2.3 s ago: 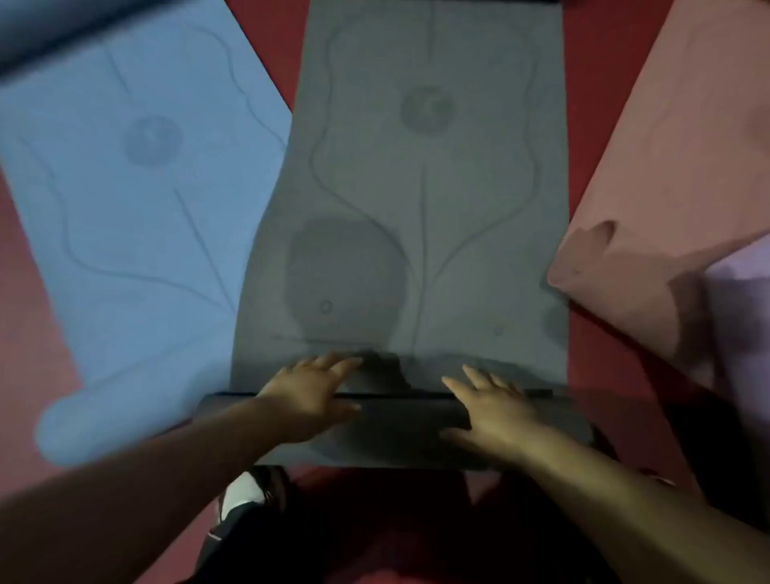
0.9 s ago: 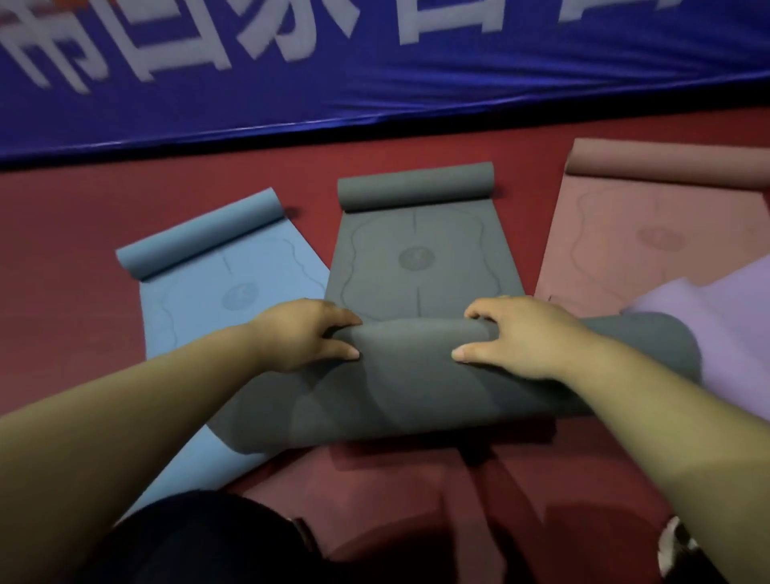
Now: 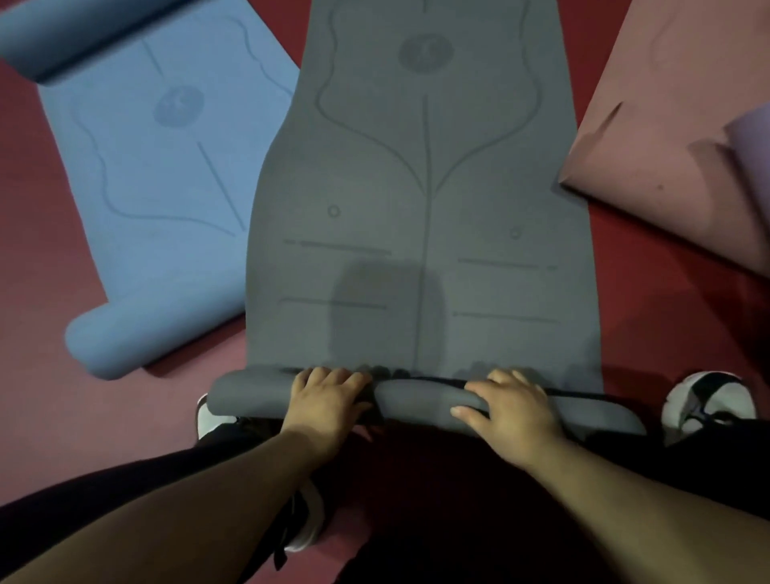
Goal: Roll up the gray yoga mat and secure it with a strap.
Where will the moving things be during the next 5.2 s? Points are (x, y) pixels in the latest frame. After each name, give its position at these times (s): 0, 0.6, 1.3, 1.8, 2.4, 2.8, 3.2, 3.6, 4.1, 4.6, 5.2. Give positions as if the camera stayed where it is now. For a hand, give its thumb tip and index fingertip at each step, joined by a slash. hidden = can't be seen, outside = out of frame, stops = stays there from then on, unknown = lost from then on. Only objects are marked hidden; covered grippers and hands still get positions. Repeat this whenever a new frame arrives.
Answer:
gray yoga mat: (423, 229) (421, 256) (420, 253) (419, 252) (419, 248) (420, 242) (421, 238) (422, 233) (421, 227) (421, 225) (422, 216)
left hand: (369, 403)/(369, 375) (378, 417)/(387, 389) (377, 416)/(394, 386) (373, 410)/(392, 379) (374, 400)/(393, 364) (375, 389)/(392, 358) (375, 394)/(393, 355) (378, 373)/(395, 343) (377, 366)/(391, 336) (377, 362)/(391, 328) (377, 353)/(388, 321)
right hand: (451, 405)/(465, 387) (457, 419)/(460, 402) (455, 417)/(448, 395) (455, 411)/(443, 382) (456, 410)/(442, 377) (460, 404)/(449, 371) (457, 388)/(443, 359) (459, 395)/(448, 361) (460, 383)/(452, 350) (459, 366)/(449, 332) (457, 359)/(446, 328)

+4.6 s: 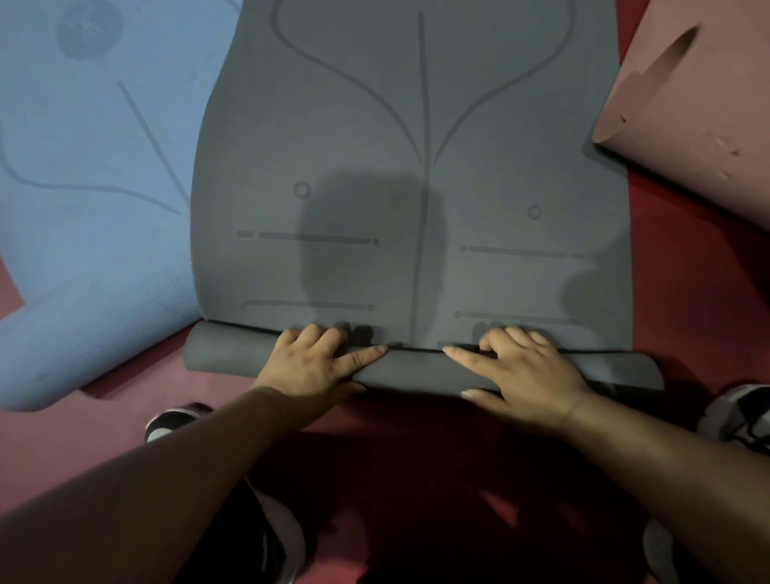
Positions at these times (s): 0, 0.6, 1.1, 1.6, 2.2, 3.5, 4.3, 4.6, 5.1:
gray yoga mat: (417, 205) (418, 192) (419, 186) (419, 183) (419, 178) (417, 152) (417, 139) (418, 138) (417, 133)
left hand: (362, 382)/(379, 337) (362, 372)/(375, 328) (365, 372)/(378, 319) (366, 355)/(379, 308) (365, 346)/(378, 296) (360, 323)/(372, 275) (354, 307)/(363, 264) (356, 289)/(365, 248) (357, 295)/(367, 242)
right hand: (465, 390)/(451, 342) (462, 380)/(447, 337) (461, 371)/(444, 328) (462, 367)/(450, 319) (461, 357)/(451, 315) (460, 323)/(454, 282) (457, 303)/(451, 260) (457, 306)/(456, 265) (458, 301)/(457, 251)

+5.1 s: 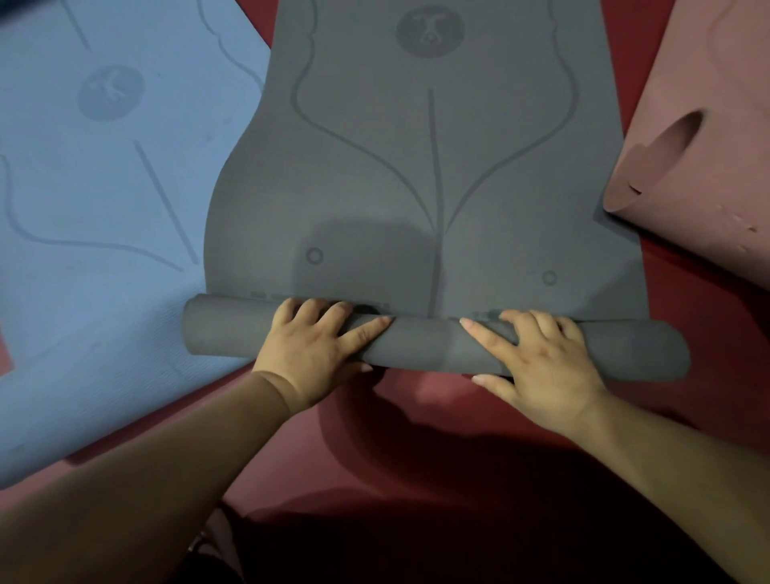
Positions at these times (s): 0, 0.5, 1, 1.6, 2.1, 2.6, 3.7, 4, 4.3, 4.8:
gray yoga mat: (433, 202) (453, 233) (475, 260) (472, 257) (474, 252) (477, 238) (482, 198) (480, 188) (483, 183) (482, 179)
left hand: (369, 364)/(379, 309) (403, 421)/(418, 357) (425, 464)/(440, 399) (414, 449)/(433, 394) (419, 441)/(435, 384) (422, 420)/(442, 367) (439, 363)/(445, 307) (434, 369)/(431, 314) (440, 360)/(429, 306) (434, 365)/(437, 304)
right hand: (477, 375)/(473, 319) (521, 423)/(501, 352) (531, 495)/(523, 419) (526, 464)/(520, 402) (524, 438)/(515, 379) (524, 420)/(515, 364) (518, 384)/(521, 334) (518, 369)/(518, 322) (519, 365)/(518, 312) (521, 345)/(522, 291)

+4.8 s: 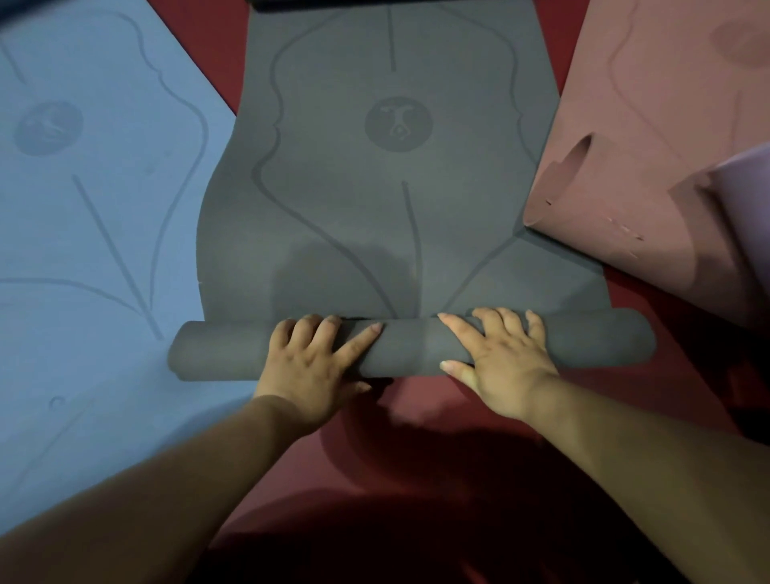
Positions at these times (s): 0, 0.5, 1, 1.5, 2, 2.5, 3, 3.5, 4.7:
gray yoga mat: (401, 205) (397, 190) (397, 179) (398, 167) (396, 166) (398, 148) (393, 173) (388, 180) (386, 182)
left hand: (368, 380)/(370, 322) (371, 357)/(377, 302) (380, 337)/(384, 281) (380, 329)/(385, 275) (382, 322)/(392, 262) (382, 307)/(395, 250) (335, 367)/(355, 296) (327, 376)/(340, 314) (332, 347)/(334, 296)
right hand: (445, 355)/(447, 305) (450, 354)/(455, 308) (460, 346)/(462, 293) (467, 329)/(470, 276) (469, 308)/(472, 265) (465, 308)/(466, 261) (430, 363)/(427, 302) (458, 384)/(461, 323) (425, 349)/(434, 301)

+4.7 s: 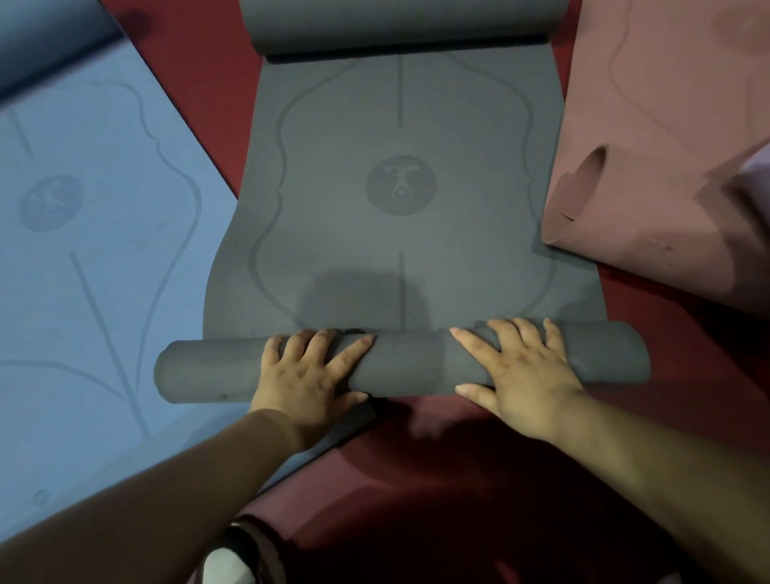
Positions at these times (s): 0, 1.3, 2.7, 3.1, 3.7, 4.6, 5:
gray yoga mat: (402, 217) (403, 185) (400, 180) (400, 173) (402, 164) (323, 188) (295, 243)
left hand: (365, 390)/(361, 335) (356, 348)/(353, 292) (374, 319)/(353, 282) (373, 304)/(354, 271) (382, 302)/(361, 260) (263, 337)/(255, 266) (278, 418)/(263, 351)
right hand: (460, 384)/(462, 330) (434, 350)/(444, 295) (435, 296)/(452, 272) (438, 306)/(454, 271) (445, 312)/(449, 257) (349, 338)/(365, 274) (347, 404)/(356, 340)

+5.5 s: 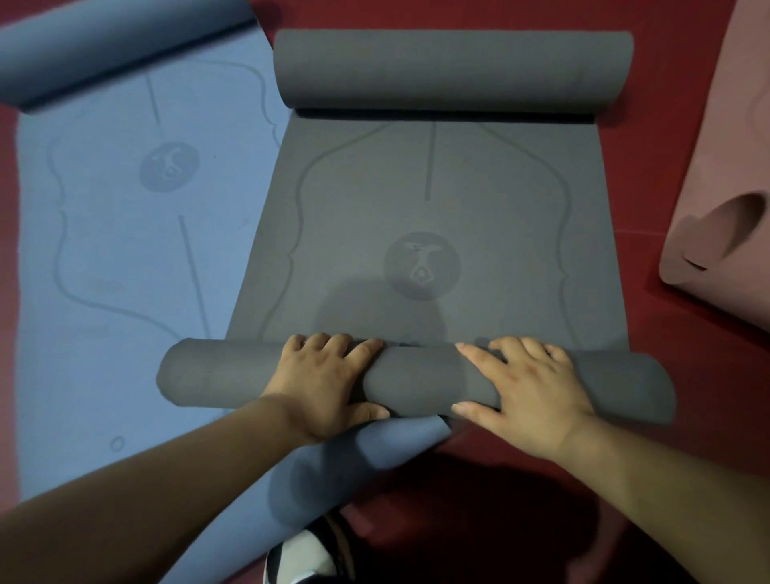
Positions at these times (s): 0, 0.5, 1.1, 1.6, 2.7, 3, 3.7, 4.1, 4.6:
gray yoga mat: (431, 241) (432, 237) (435, 227) (433, 223) (434, 212) (434, 210) (438, 206) (450, 207) (464, 266)
left hand: (390, 408)/(376, 336) (388, 386)/(373, 333) (380, 367)/(369, 318) (376, 368)/(365, 319) (367, 339)/(365, 288) (361, 337)/(360, 285) (374, 332)/(366, 278) (380, 318)/(370, 261) (407, 414)/(393, 352)
right hand: (458, 403)/(470, 349) (456, 389)/(462, 339) (452, 364)/(460, 309) (453, 360)/(459, 304) (466, 358)/(477, 307) (466, 348)/(477, 297) (469, 333)/(480, 279) (494, 318)/(501, 259) (510, 421)/(514, 366)

